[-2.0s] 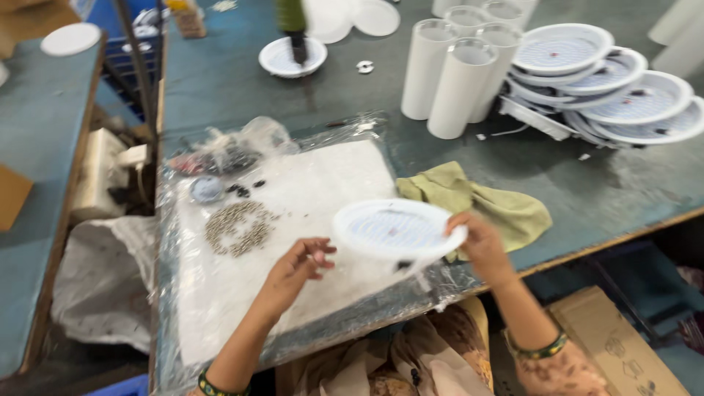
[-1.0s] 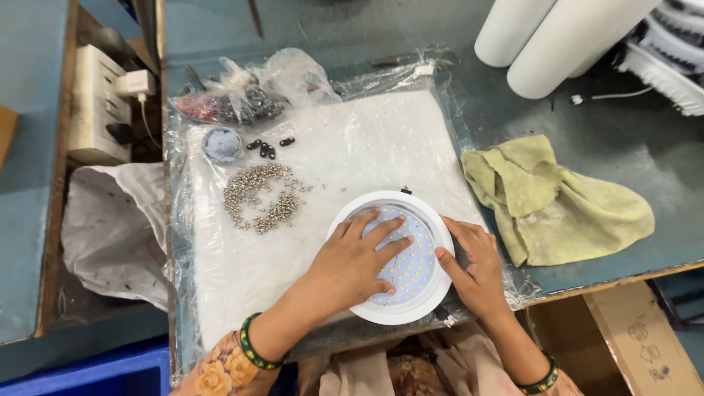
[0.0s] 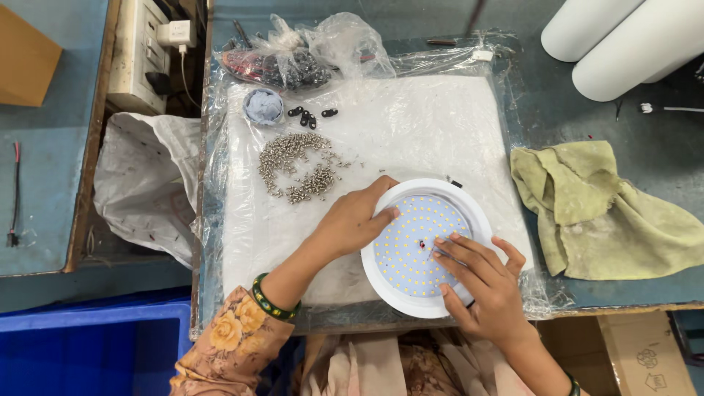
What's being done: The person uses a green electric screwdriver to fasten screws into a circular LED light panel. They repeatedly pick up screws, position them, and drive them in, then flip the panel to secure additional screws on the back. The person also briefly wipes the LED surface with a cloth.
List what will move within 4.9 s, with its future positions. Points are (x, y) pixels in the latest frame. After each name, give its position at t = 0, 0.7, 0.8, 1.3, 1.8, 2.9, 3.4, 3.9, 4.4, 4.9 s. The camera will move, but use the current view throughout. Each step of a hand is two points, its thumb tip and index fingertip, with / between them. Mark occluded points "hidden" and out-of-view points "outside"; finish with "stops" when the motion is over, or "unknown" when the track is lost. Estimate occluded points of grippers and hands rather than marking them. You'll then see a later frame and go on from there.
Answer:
round white LED light panel: (427, 247) (429, 260) (430, 260) (430, 253) (425, 244) (426, 248) (429, 258) (430, 260) (432, 260) (524, 285)
left hand: (398, 212)/(396, 194) (404, 221)/(401, 207) (405, 219)/(403, 205) (408, 209)/(408, 219) (396, 195)/(392, 204) (400, 192)/(402, 193) (405, 202)/(407, 197) (405, 206)/(407, 200) (404, 209)/(408, 203) (425, 301)/(487, 233)
right hand: (441, 284)/(437, 252) (438, 295)/(435, 259) (439, 295)/(436, 259) (439, 285)/(437, 254) (444, 273)/(439, 249) (412, 271)/(435, 220) (408, 284)/(425, 229) (410, 288)/(424, 233) (411, 287)/(426, 232) (523, 277)/(525, 238)

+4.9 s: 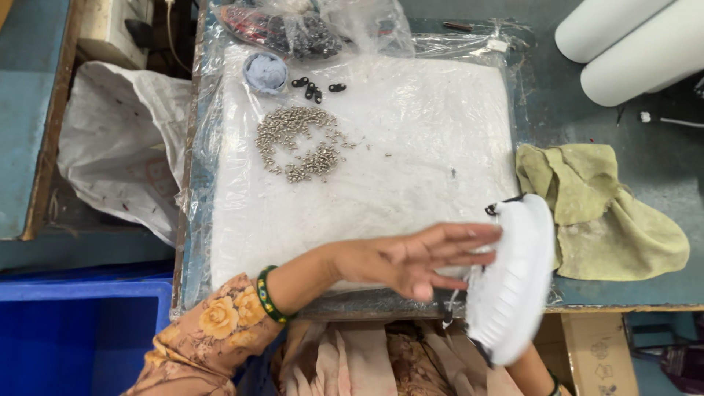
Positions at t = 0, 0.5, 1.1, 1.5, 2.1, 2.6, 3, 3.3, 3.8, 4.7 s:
round white LED light panel: (510, 279) (510, 278) (423, 255) (422, 254) (421, 254) (421, 253) (420, 255) (421, 257) (420, 255) (419, 247)
left hand: (428, 292)/(489, 227) (419, 261)/(478, 195) (396, 191)/(396, 194) (401, 198)/(399, 204) (401, 200)/(400, 204) (401, 200)/(400, 205) (400, 197)/(400, 201) (385, 178)/(390, 171) (315, 131)/(318, 124) (300, 154)/(300, 146)
right hand: (511, 272)/(514, 234) (488, 277)/(503, 232) (392, 284)/(422, 217) (388, 291)/(412, 227) (388, 294)/(410, 230) (388, 292)/(413, 227) (388, 287)/(413, 223) (409, 276)/(427, 229) (433, 305)/(450, 238) (459, 316)/(464, 315)

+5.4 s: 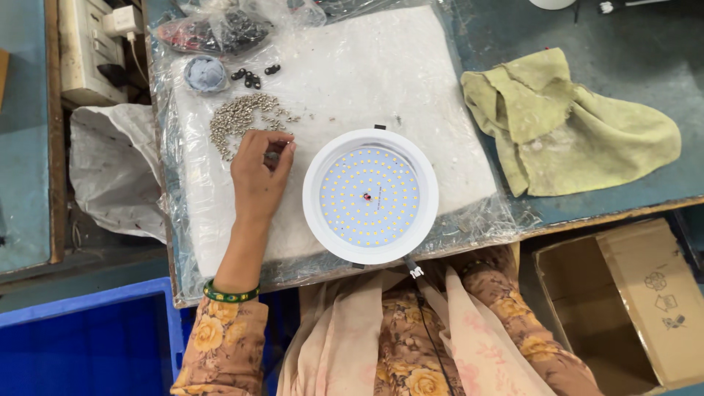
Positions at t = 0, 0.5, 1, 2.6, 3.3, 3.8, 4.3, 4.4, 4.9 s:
small silver screw: (293, 143) (319, 151) (368, 171) (389, 108) (396, 135) (393, 137) (348, 162) (347, 163) (327, 168)
left hand: (292, 147)/(287, 138) (315, 156)/(314, 147) (360, 180)/(365, 172) (386, 132)/(384, 110) (397, 142)/(378, 104) (392, 142)/(376, 97) (366, 163)/(360, 117) (364, 162)/(360, 117) (359, 156)/(353, 121)
right hand: (418, 244)/(426, 232) (434, 279)/(444, 259) (447, 304)/(431, 262) outside outside outside (564, 13)/(424, 17) (565, 23)/(423, 18) (519, 13)/(401, 35)

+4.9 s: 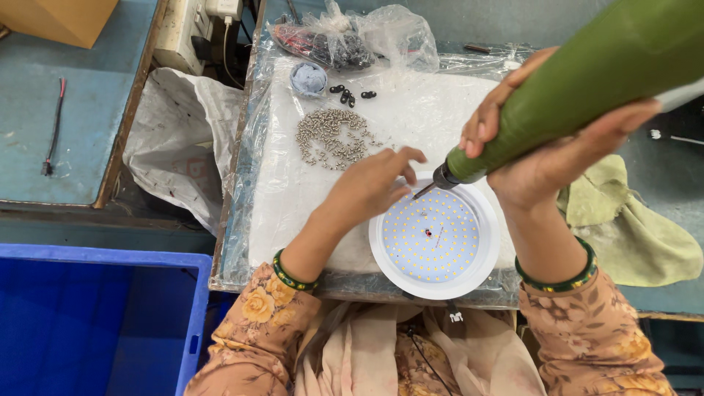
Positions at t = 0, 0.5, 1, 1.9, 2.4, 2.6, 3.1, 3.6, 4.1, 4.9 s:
green electric screwdriver: (572, 90) (529, 78) (526, 79) (511, 80) (511, 83) (511, 85) (499, 82) (505, 85) (492, 88) (489, 87)
left hand: (409, 193)/(416, 161) (405, 200)/(397, 186) stops
right hand: (653, 133)/(516, 110) (619, 102)/(487, 99) (616, 96)/(483, 94) (592, 92)/(470, 89) (593, 87)/(469, 87) (595, 89)/(470, 86) (579, 88)/(460, 90) (586, 93)/(462, 86) (562, 97)/(450, 90) (544, 104)/(444, 93)

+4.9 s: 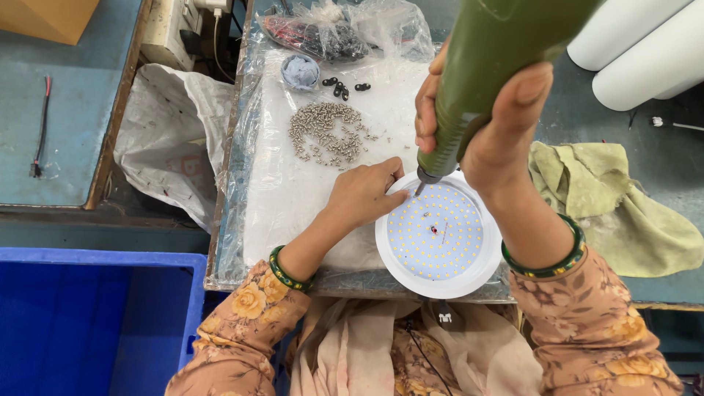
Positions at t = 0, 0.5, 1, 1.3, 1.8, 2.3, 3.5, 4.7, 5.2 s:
green electric screwdriver: (487, 73) (471, 72) (532, 67) (636, 83) (693, 216) (689, 227) (691, 222) (663, 227) (646, 221)
small silver screw: (426, 213) (426, 213) (426, 213) (426, 213) hidden hidden (450, 249) (457, 266) (455, 264)
left hand: (406, 196)/(396, 182) (406, 198)/(395, 182) (407, 199)/(393, 185) (409, 191)/(402, 184) (412, 211)/(411, 213) (411, 223)/(410, 218) (448, 253)/(446, 245) (431, 292)/(433, 262) (422, 288)/(424, 265)
right hand: (547, 88)/(440, 82) (513, 94)/(425, 80) (624, 83)/(493, 74) outside/(606, 72) outside/(692, 181) outside/(681, 202) outside outside/(594, 222) outside/(562, 210)

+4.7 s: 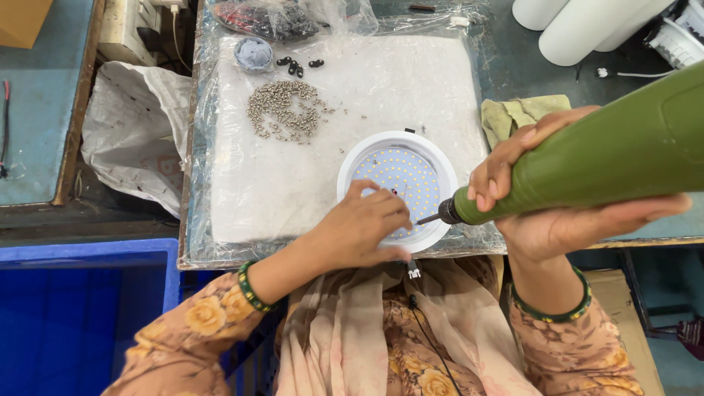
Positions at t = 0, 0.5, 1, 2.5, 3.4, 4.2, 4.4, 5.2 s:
green electric screwdriver: (588, 156) (572, 152) (582, 118) (644, 87) (591, 59) (570, 52) (561, 53) (613, 85)
small silver screw: hidden hidden hidden (430, 192) (421, 171) (422, 182) (421, 182) (425, 169)
left hand: (405, 259)/(405, 231) (398, 258)/(398, 235) (397, 265)/(400, 233) (430, 193)/(428, 190) (418, 173)/(419, 168) (384, 186)/(386, 177) (381, 184)/(384, 177) (370, 112)/(360, 109)
right hand: (697, 224)/(535, 164) (654, 218)/(506, 157) (678, 154)/(547, 130) outside/(637, 57) (685, 100)/(542, 71) (647, 97)/(516, 85) (639, 95)/(506, 85) outside/(586, 87)

